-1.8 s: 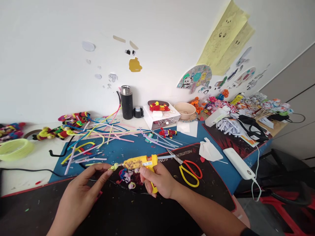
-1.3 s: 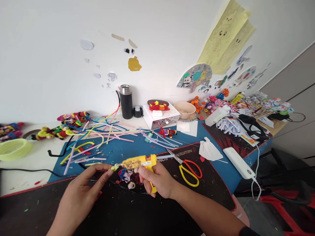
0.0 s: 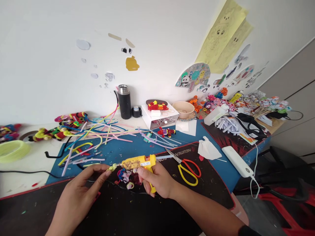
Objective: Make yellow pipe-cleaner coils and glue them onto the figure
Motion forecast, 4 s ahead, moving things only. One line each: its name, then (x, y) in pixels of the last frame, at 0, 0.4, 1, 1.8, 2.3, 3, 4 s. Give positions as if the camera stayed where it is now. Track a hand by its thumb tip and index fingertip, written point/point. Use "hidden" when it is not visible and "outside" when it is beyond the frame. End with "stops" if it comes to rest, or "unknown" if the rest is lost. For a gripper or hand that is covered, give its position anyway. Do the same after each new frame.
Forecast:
yellow hot glue gun: (141, 163) (141, 163) (141, 161) (137, 155) (136, 156) (131, 158) (135, 164)
yellow pipe-cleaner coil: (113, 168) (113, 168) (113, 168) (120, 170) (121, 173) (119, 180) (96, 164)
left hand: (110, 169)/(108, 170) (111, 170)/(108, 170) (111, 171)/(108, 171) (118, 176)/(114, 174) (117, 173)/(119, 175) (121, 181)/(124, 177) (100, 165)/(97, 168)
right hand: (138, 167)/(142, 182) (138, 168)/(141, 182) (139, 166)/(140, 181) (123, 169)/(129, 172) (120, 171)/(128, 172) (118, 176)/(122, 175) (127, 173)/(128, 183)

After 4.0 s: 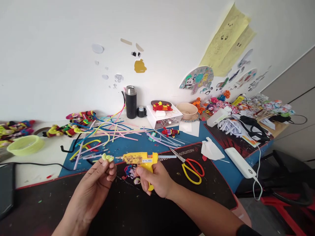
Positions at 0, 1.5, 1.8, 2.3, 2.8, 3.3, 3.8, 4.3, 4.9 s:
yellow hot glue gun: (143, 159) (142, 161) (143, 160) (143, 161) (143, 161) (144, 159) (143, 161) (148, 160) (161, 156)
yellow pipe-cleaner coil: (108, 158) (110, 158) (110, 159) (110, 158) (111, 159) (110, 159) (109, 158) (99, 157) (108, 158)
left hand: (112, 159)/(107, 162) (113, 161)/(111, 168) (114, 161)/(111, 167) (113, 160)/(111, 169) (114, 161)/(111, 169) (113, 160)/(110, 169) (112, 160)/(109, 168) (103, 157)/(100, 168) (112, 159)/(106, 170)
right hand: (137, 167)/(136, 178) (135, 167)/(141, 183) (135, 167)/(142, 183) (135, 168)/(140, 183) (135, 168)/(138, 181) (135, 166)/(140, 181) (134, 170)/(135, 180) (141, 167)/(136, 177) (158, 151)/(148, 162)

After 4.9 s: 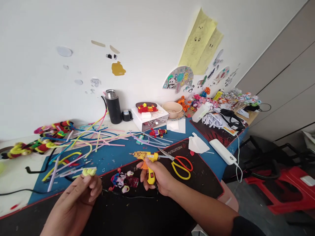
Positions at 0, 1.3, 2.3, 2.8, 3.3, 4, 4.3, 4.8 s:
yellow pipe-cleaner coil: (89, 172) (105, 175) (123, 181) (124, 180) (136, 171) (135, 180) (134, 182) (132, 184)
left hand: (93, 172)/(87, 185) (113, 175)/(107, 183) (125, 184)/(124, 186) (126, 182)/(123, 184) (111, 190)/(100, 180) (123, 183)/(128, 172) (123, 183)/(129, 173) (123, 183)/(131, 174)
right hand: (145, 154)/(137, 167) (142, 175)/(144, 180) (124, 183)/(129, 180) (124, 185)/(127, 180) (138, 172)/(140, 172) (135, 181)/(138, 180) (134, 183)/(137, 182) (132, 184)/(135, 184)

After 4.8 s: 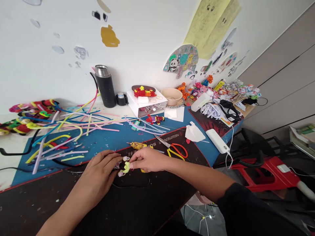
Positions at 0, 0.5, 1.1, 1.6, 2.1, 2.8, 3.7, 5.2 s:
yellow pipe-cleaner coil: (126, 168) (126, 167) (126, 167) (126, 167) (126, 167) (126, 168) (126, 168) (114, 161)
maroon pipe-cleaner figure with blue headdress: (122, 165) (122, 166) (122, 166) (123, 166) (122, 167) (122, 167) (123, 167) (109, 157)
left hand: (117, 167)/(125, 159) (118, 167)/(125, 160) (118, 167)/(127, 160) (118, 167)/(126, 160) (119, 167)/(127, 162) (119, 168)/(126, 163) (119, 169)/(125, 162) (101, 171)/(102, 162)
right hand: (126, 168)/(129, 168) (125, 170)/(131, 167) (126, 168)/(131, 166) (126, 169)/(131, 167) (126, 168)/(131, 169) (128, 167)/(132, 169) (132, 159)/(131, 159) (118, 165)/(122, 161)

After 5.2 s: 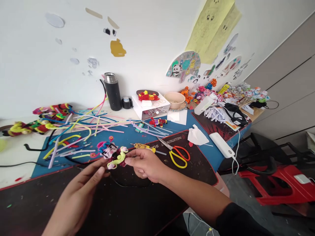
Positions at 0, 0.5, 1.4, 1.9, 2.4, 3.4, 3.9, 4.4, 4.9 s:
left hand: (106, 168)/(107, 160) (115, 162)/(119, 157) (115, 161)/(114, 157) (117, 162)/(115, 156) (119, 162)/(115, 160) stops
right hand: (121, 162)/(126, 160) (116, 167)/(122, 167) (121, 161)/(125, 163) (121, 159)/(126, 163) (122, 158)/(127, 162) (124, 157)/(127, 162) (124, 156)/(127, 163) (125, 156)/(127, 163) (124, 159)/(128, 163)

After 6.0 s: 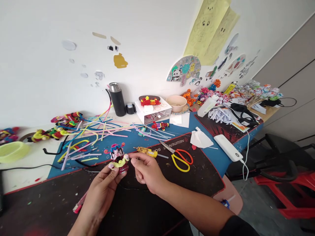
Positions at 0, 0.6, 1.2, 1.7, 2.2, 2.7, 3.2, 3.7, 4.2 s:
right hand: (130, 159)/(125, 158) (129, 160)/(127, 159) (129, 159)/(127, 160) (129, 160)/(127, 162) (129, 161)/(127, 161) (128, 165)/(124, 167) (126, 165)/(122, 169) (126, 165)/(121, 168) (128, 165)/(124, 168)

